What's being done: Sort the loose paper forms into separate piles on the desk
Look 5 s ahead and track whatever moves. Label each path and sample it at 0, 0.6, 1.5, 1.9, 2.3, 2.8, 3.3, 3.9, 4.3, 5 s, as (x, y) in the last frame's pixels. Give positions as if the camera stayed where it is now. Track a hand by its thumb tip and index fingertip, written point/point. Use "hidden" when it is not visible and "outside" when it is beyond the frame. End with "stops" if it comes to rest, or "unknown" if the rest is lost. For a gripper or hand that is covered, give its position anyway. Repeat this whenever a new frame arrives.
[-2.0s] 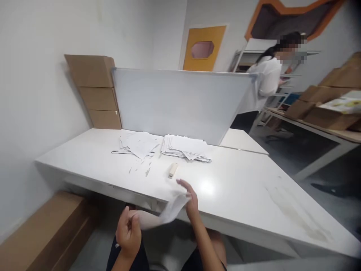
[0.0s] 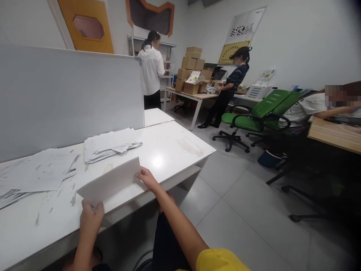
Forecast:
left hand: (101, 200)/(94, 199) (103, 200)/(95, 198) (103, 200)/(94, 198) (104, 200)/(95, 199) (104, 200)/(95, 198) (104, 201)/(96, 199) (104, 201)/(96, 198) (104, 201)/(96, 198) (100, 199)/(95, 197) (98, 201)/(92, 192)

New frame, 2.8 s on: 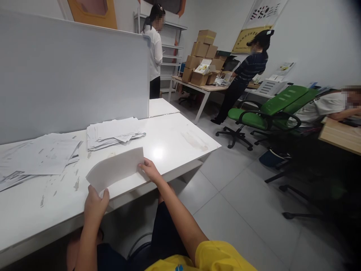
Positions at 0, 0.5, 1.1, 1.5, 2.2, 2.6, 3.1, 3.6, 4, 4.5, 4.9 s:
blank-backed white paper sheets: (116, 169) (116, 168) (116, 169) (114, 170) (116, 171) (118, 173) (122, 179) (122, 194) (120, 187) stops
left hand: (106, 188)/(98, 185) (106, 188)/(98, 185) (106, 188)/(98, 185) (102, 187)/(97, 184) (100, 188)/(94, 179) (102, 191)/(107, 187) (102, 192)/(107, 194) (105, 162)/(110, 156) (110, 161)/(113, 155) stops
right hand: (140, 165)/(135, 160) (139, 165)/(135, 161) (139, 165)/(135, 161) (139, 166)/(136, 164) (140, 168)/(135, 158) (141, 170)/(136, 158) (143, 176)/(136, 167) (144, 183)/(136, 173) (144, 179)/(137, 168) stops

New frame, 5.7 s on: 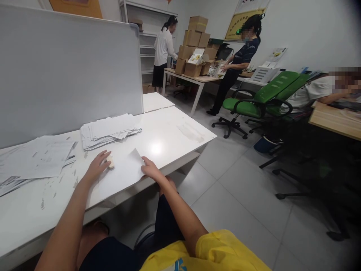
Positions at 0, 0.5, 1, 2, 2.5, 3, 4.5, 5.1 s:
blank-backed white paper sheets: (117, 177) (117, 177) (115, 178) (120, 175) (122, 149) (124, 132) (115, 133) (115, 133)
small cream stapler: (109, 162) (109, 160) (110, 159) (108, 159) (115, 162) (112, 165) (119, 166) (116, 167)
printed forms with dense text: (44, 157) (44, 157) (44, 157) (44, 157) (44, 157) (44, 157) (49, 172) (24, 177)
left hand: (111, 160)/(111, 152) (113, 161)/(111, 154) (116, 161)/(108, 150) (109, 161)/(102, 151) (119, 163)/(116, 156) (115, 164)/(115, 158) (120, 168)/(116, 161) (118, 169)/(114, 160)

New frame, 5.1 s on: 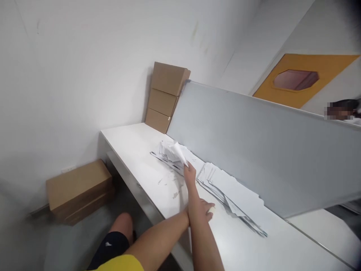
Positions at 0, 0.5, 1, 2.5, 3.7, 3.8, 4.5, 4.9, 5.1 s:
printed forms with dense text: (180, 154) (233, 244) outside (208, 253) (201, 253) (203, 256) outside (211, 252) (207, 242)
left hand: (214, 216)/(217, 205) (212, 197)/(213, 192) (182, 264)/(182, 258) (181, 219)/(178, 206) (178, 228)/(176, 222) (177, 229)/(176, 224) (195, 264)/(195, 244) (190, 231)/(183, 237) (186, 223)/(181, 226)
right hand: (186, 164)/(183, 160) outside/(246, 267) outside outside outside outside outside outside outside/(207, 266)

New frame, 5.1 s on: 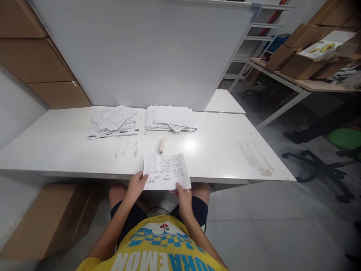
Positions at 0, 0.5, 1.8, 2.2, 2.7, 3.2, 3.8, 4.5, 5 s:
printed forms with dense text: (166, 172) (174, 167) (196, 153) (175, 119) (173, 121) stops
printed forms with four-box grid: (117, 117) (117, 117) (117, 117) (117, 117) (117, 117) (117, 123) (117, 121) (120, 119) (118, 149)
left hand: (150, 174)/(149, 177) (152, 162)/(151, 152) (147, 146)/(151, 139) (150, 147)/(148, 139) (152, 149)/(149, 141) (154, 152)/(151, 144) (154, 152)/(151, 143) (152, 150)/(149, 141) (151, 147)/(149, 138)
right hand: (177, 181)/(174, 180) (179, 179)/(179, 173) (208, 169)/(206, 170) (182, 130)/(182, 125) (145, 126)/(148, 116) (116, 135)/(115, 132) (125, 125)/(123, 124) (113, 128)/(112, 125) (120, 152)/(118, 151)

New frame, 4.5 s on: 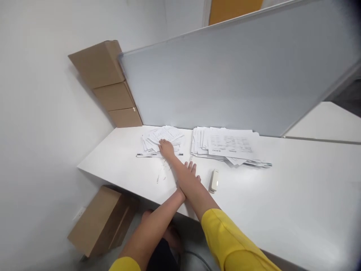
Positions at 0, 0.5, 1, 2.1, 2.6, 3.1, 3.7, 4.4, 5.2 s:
printed forms with four-box grid: (166, 137) (165, 181) outside outside outside outside outside outside (219, 218)
left hand: (198, 178)/(194, 165) (198, 174)/(195, 163) (190, 242)/(191, 226) outside (182, 225)/(193, 211) (181, 227)/(184, 219) (189, 231)/(195, 232) (176, 246)/(179, 223) (196, 184)/(201, 185)
right hand: (159, 146)/(159, 142) (166, 182)/(163, 177) outside outside/(268, 245) outside/(243, 258) unknown

